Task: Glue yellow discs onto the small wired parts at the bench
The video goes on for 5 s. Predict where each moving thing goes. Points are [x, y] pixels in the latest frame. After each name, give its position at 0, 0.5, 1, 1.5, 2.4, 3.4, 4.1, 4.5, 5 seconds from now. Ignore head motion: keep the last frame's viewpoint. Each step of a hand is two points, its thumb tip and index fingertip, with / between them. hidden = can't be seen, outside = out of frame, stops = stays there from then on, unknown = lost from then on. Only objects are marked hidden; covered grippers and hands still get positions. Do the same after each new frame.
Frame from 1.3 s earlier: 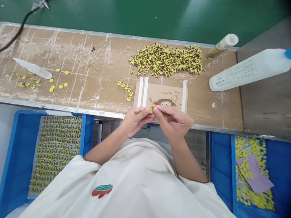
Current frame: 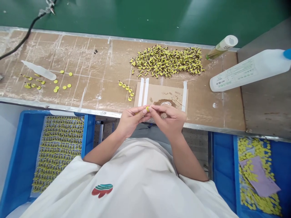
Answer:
yellow disc with small wired part attached: [148, 109] [145, 107] [143, 107] [141, 105] [132, 103] hidden hidden [130, 103] [130, 103]
yellow disc: hidden [135, 113] [132, 112] [131, 112] [109, 108] [117, 109] [130, 112] [135, 110] [137, 114]
left hand: [149, 110]/[151, 107] [147, 109]/[144, 109] [144, 109]/[141, 109] [141, 108]/[140, 107] [103, 102]/[112, 100] [109, 104]/[121, 99] [117, 108]/[137, 99] [118, 110]/[139, 100] [137, 114]/[143, 109]
right hand: [152, 109]/[151, 107] [149, 108]/[150, 104] [147, 109]/[147, 105] [144, 105]/[146, 101] [132, 105]/[134, 104] [124, 115]/[125, 110] [135, 114]/[136, 107] [137, 113]/[140, 108] [141, 114]/[146, 112]

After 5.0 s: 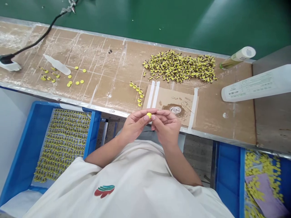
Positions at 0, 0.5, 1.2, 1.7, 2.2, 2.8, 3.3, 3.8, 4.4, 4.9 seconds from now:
yellow disc: [149, 115] [150, 120] [151, 110] [154, 111] [156, 109] [161, 110] stops
small yellow and black wired part: hidden hidden hidden [190, 81] [200, 92] [198, 97] [185, 108] [183, 109] [187, 108] [184, 108]
left hand: [150, 116]/[156, 111] [151, 123]/[153, 114] [151, 112]/[151, 107] [153, 110]/[153, 107] [155, 111]/[155, 106] [161, 112]/[161, 106] stops
right hand: [153, 116]/[157, 114] [153, 120]/[158, 117] [192, 83]/[196, 82] [189, 81]/[192, 81] [202, 91]/[200, 89] [198, 99]/[198, 93] [186, 110]/[189, 107] [184, 111]/[185, 108] [186, 111]/[187, 108] [184, 111]/[185, 107]

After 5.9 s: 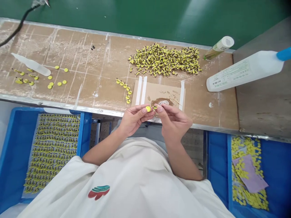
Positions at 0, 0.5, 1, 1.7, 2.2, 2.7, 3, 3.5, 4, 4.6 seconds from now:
small yellow and black wired part: [155, 108] [152, 108] [152, 109] [150, 110] [148, 111] [149, 110] [150, 109] [154, 108] [154, 107] [154, 111]
left hand: [147, 110]/[149, 106] [147, 109]/[149, 106] [147, 109]/[149, 106] [147, 110]/[148, 107] [147, 111]/[147, 109] [149, 110]/[148, 108] [150, 110]/[149, 107] [155, 111]/[154, 105] [155, 109]/[152, 105] [154, 112]/[150, 108]
right hand: [159, 108]/[163, 105] [155, 109]/[160, 105] [156, 109]/[159, 106] [153, 112]/[156, 109] [151, 112]/[154, 109] [152, 110]/[155, 108] [153, 110]/[156, 108] [157, 108]/[160, 106] [158, 106]/[161, 104] [157, 108]/[161, 104]

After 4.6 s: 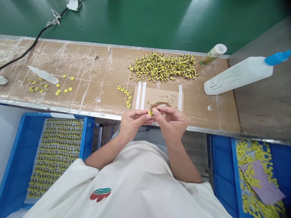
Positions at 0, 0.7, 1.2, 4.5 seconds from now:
yellow disc: [150, 113] [146, 113] [131, 109] hidden
small yellow and black wired part: [152, 114] [147, 113] [132, 109] hidden
left hand: [151, 116]/[149, 112] [146, 117]/[143, 112] [132, 113]/[130, 108] [64, 145]/[76, 140]
right hand: [154, 111]/[158, 108] [149, 112]/[152, 110] [134, 109]/[138, 107] [144, 130]/[153, 105]

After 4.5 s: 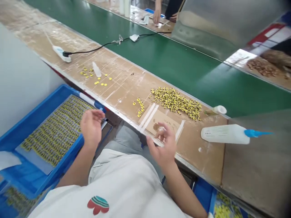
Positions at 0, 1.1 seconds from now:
left hand: [94, 116]/[98, 118] [112, 122]/[112, 121]
right hand: [146, 134]/[159, 121] [133, 99]/[138, 100]

